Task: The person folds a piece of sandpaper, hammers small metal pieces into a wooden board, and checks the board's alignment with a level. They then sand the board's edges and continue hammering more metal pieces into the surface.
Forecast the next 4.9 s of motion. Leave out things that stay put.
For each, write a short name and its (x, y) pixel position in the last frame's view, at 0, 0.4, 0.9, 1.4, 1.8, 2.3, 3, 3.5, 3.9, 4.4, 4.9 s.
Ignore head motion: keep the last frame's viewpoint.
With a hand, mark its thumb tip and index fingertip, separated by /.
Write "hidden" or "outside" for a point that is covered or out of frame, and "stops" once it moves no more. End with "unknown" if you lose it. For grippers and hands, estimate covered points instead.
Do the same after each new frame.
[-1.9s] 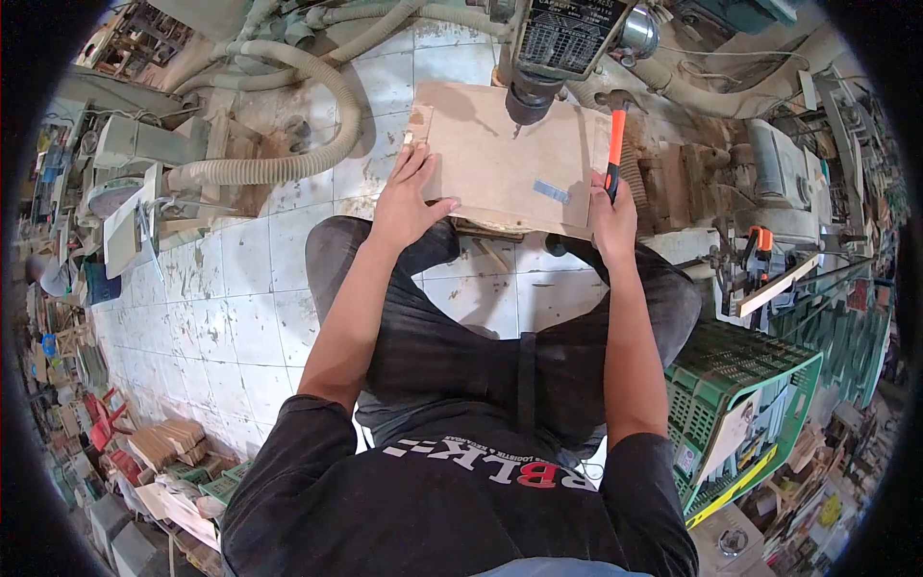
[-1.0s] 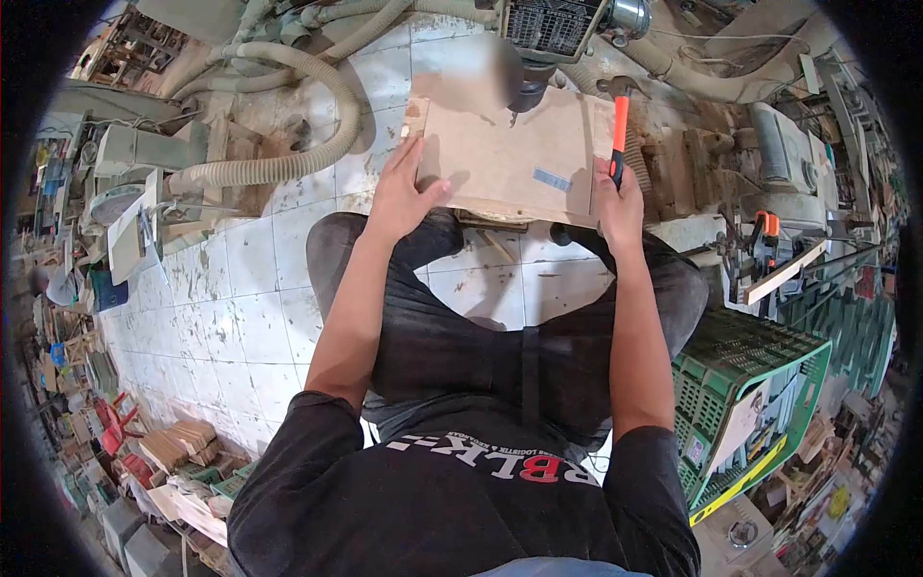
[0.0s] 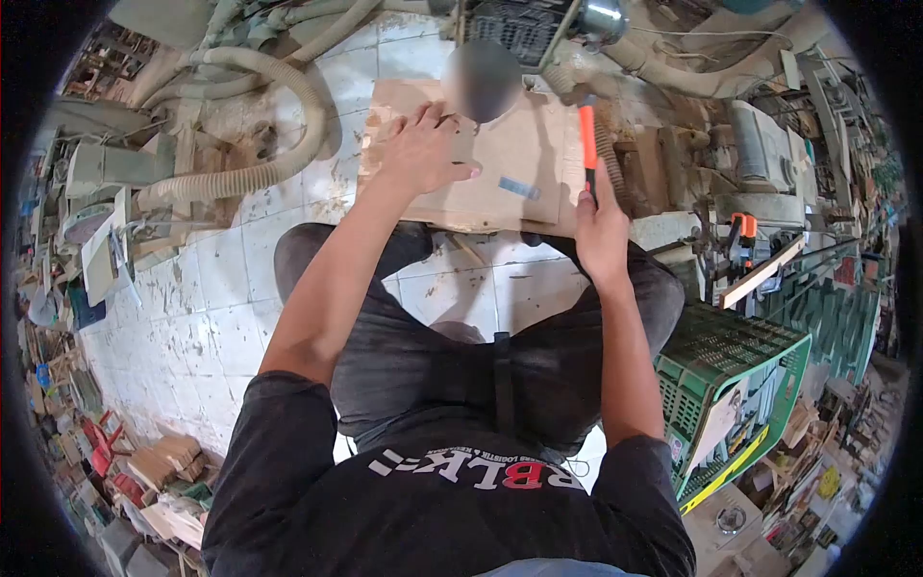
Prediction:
left hand: (465, 169)/(449, 121) (417, 159)/(399, 118) (418, 159)/(399, 119) (438, 162)/(411, 110) (428, 115)/(409, 81) (411, 115)/(402, 88) (465, 150)/(449, 105) (474, 158)/(453, 106) stops
right hand: (585, 192)/(599, 158) (569, 185)/(591, 155) (569, 185)/(590, 155) (574, 186)/(595, 158) (572, 185)/(595, 156) (567, 188)/(587, 154) (580, 188)/(601, 156) (589, 198)/(602, 160) (586, 192)/(600, 154) (585, 191)/(598, 153) (576, 193)/(591, 157)

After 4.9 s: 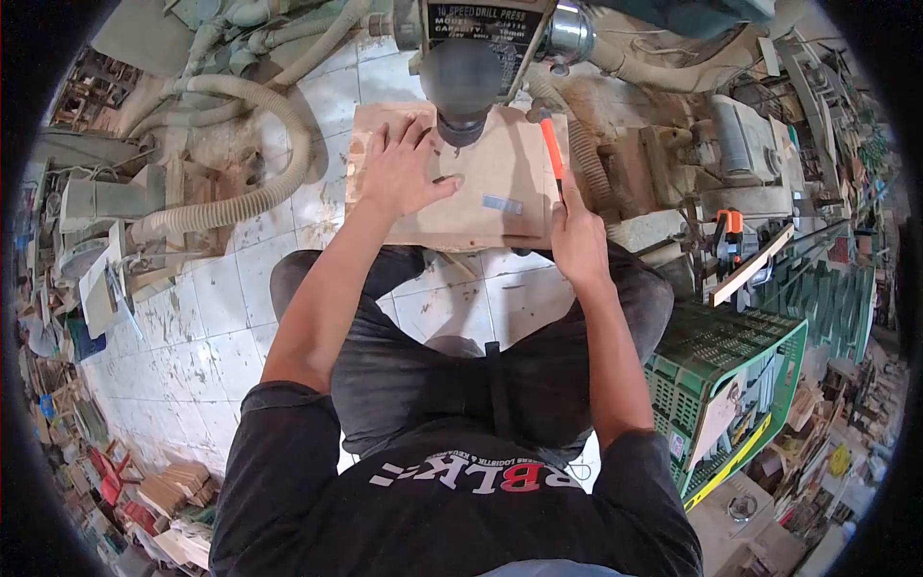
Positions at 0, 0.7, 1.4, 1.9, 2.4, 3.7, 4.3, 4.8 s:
claw hammer with orange and black handle: (554, 153) (553, 162) (529, 154) stops
blue-grey strip of brad nails: (502, 205) (502, 205) (502, 205) (518, 215) (514, 215) (538, 234) (530, 231) (542, 218)
left hand: (456, 180)/(433, 129) (455, 181)/(433, 132) (445, 192)/(433, 166) (512, 215)/(514, 219) (511, 215)/(516, 213) (545, 222)/(540, 227) (534, 228)/(526, 231) (535, 209)/(535, 209)
right hand: (559, 207)/(571, 169) (557, 214)/(570, 179) (532, 214)/(533, 189) (526, 217)/(526, 211) (522, 220)/(519, 221) (543, 232)/(541, 236) (535, 227)/(534, 235) (545, 216)/(544, 224)

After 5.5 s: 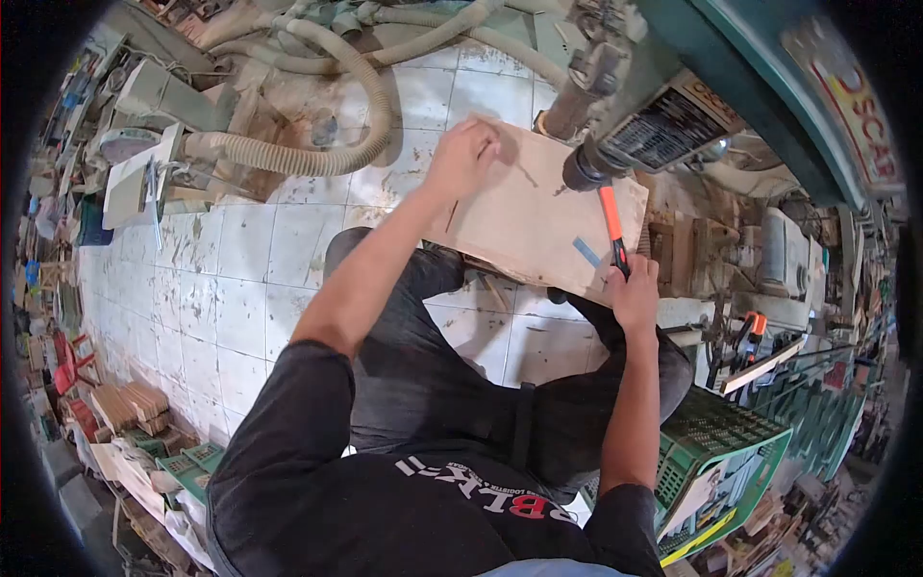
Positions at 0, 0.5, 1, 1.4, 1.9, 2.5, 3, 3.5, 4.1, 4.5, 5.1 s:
claw hammer with orange and black handle: (613, 222) (587, 306) (518, 149) (518, 155) (516, 156) (519, 150) (523, 141) (516, 150) (517, 156) (513, 167) (525, 168)
left hand: (495, 144)/(494, 142) (496, 128)/(493, 127) (496, 132)/(494, 128) (499, 132)/(495, 129) (498, 133)/(494, 131) (487, 130)/(479, 117) (492, 138)/(483, 146) stops
right hand: (619, 267)/(633, 257) (588, 362)/(590, 360) (516, 217)/(535, 172) (518, 218)/(535, 174) (516, 218)/(535, 176) (517, 216)/(536, 170) (514, 210)/(536, 163) (513, 212)/(531, 168) (513, 218)/(531, 174) (514, 224)/(532, 179) (519, 231)/(537, 187)

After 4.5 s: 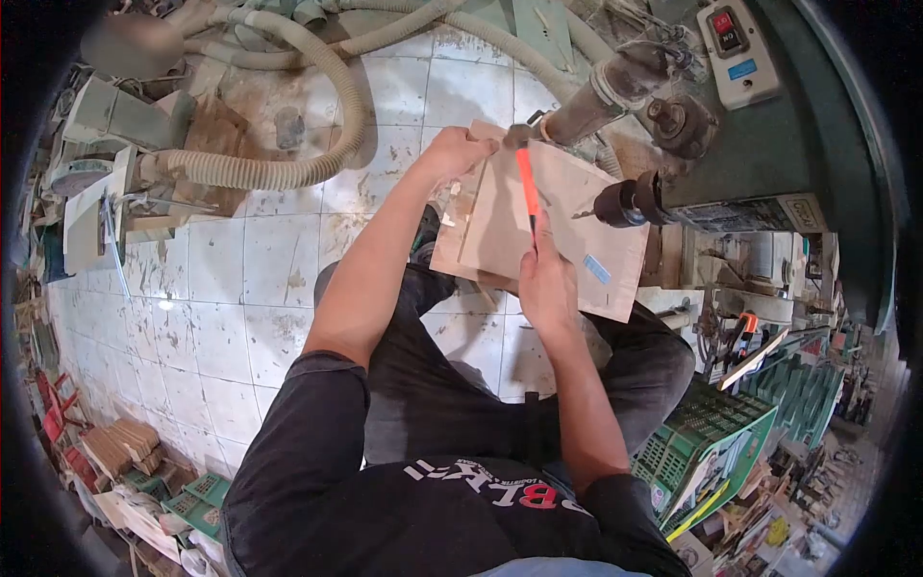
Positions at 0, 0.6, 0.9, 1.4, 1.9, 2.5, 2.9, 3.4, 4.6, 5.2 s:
claw hammer with orange and black handle: (528, 186) (540, 187) (532, 185) (609, 322) (635, 252) (635, 269) (635, 269) (635, 269) (673, 271) (638, 349)
left hand: (498, 146)/(484, 154) (500, 145)/(486, 153) (500, 148)/(485, 156) (486, 155)/(466, 141) (597, 304)/(599, 297) (631, 328)/(624, 331) (629, 344)/(622, 346) (636, 457)/(625, 446) (608, 298)/(606, 295) (605, 301)/(602, 295)
right hand: (534, 252)/(552, 204) (539, 260)/(558, 212) (538, 258)/(552, 212) (612, 386)/(624, 349) (641, 317)/(646, 294) (647, 364)/(640, 360) (642, 377)/(636, 369) (629, 454)/(617, 454) (659, 308)/(664, 299) (624, 390)/(647, 360)

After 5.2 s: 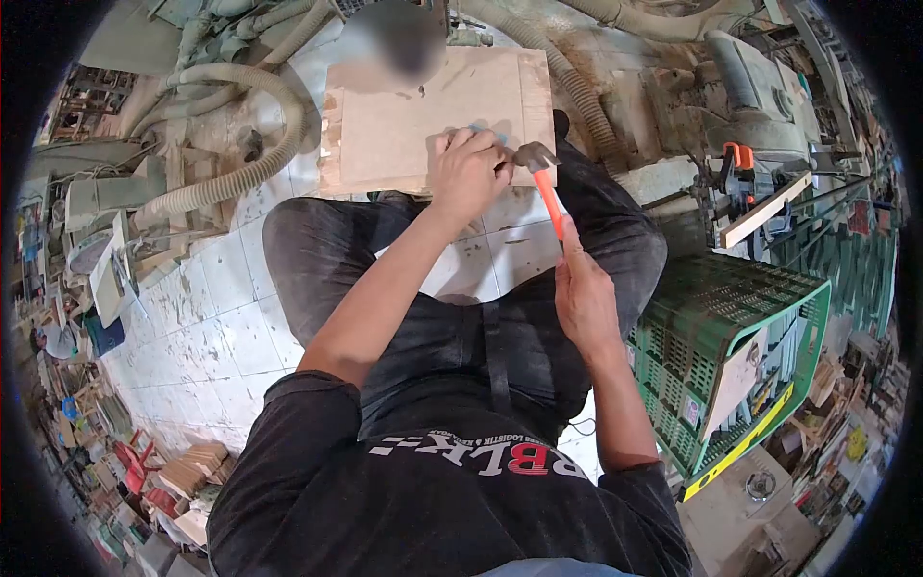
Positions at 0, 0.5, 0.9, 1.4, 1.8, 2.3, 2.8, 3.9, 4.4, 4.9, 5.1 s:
claw hammer with orange and black handle: (549, 202) (556, 195) (551, 197) (543, 196) (561, 201) (573, 205) (548, 201) (501, 196) (500, 191) (512, 194) (518, 188)
left hand: (509, 166)/(503, 161) (501, 170)/(496, 163) (469, 202)/(478, 169) (463, 184)/(475, 161) (475, 154)/(474, 135) (473, 80)/(472, 72) (434, 159)/(439, 155) (464, 163)/(461, 161) (463, 165)/(456, 159) (462, 193)/(453, 175) (463, 192)/(451, 176)
right hand: (563, 263)/(572, 214) (566, 258)/(575, 211) (564, 263)/(574, 213) (558, 258)/(567, 210) (564, 262)/(578, 215) (569, 265)/(588, 223) (547, 266)/(566, 218) (519, 263)/(526, 212) (522, 259)/(523, 206) (520, 252)/(530, 205) (523, 253)/(534, 203)

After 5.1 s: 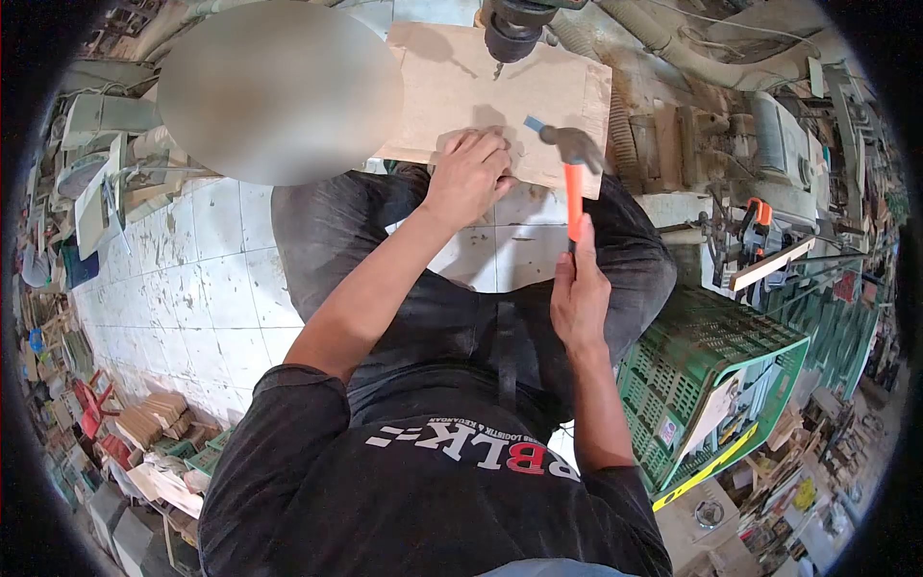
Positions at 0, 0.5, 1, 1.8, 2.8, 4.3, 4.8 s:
claw hammer with orange and black handle: (574, 196) (552, 195) (553, 197) (616, 224) (505, 189) (490, 164) (472, 170)
left hand: (509, 185)/(504, 167) (508, 186)/(505, 167) (509, 184)/(506, 165) (565, 171)/(562, 161) (438, 143)/(435, 139) (423, 170)/(418, 151) (420, 167)/(422, 148)
right hand: (561, 258)/(584, 214) (559, 255)/(576, 209) (561, 257)/(570, 211) (600, 276)/(625, 238) (511, 254)/(523, 203) (491, 234)/(508, 182) (491, 230)/(496, 177)

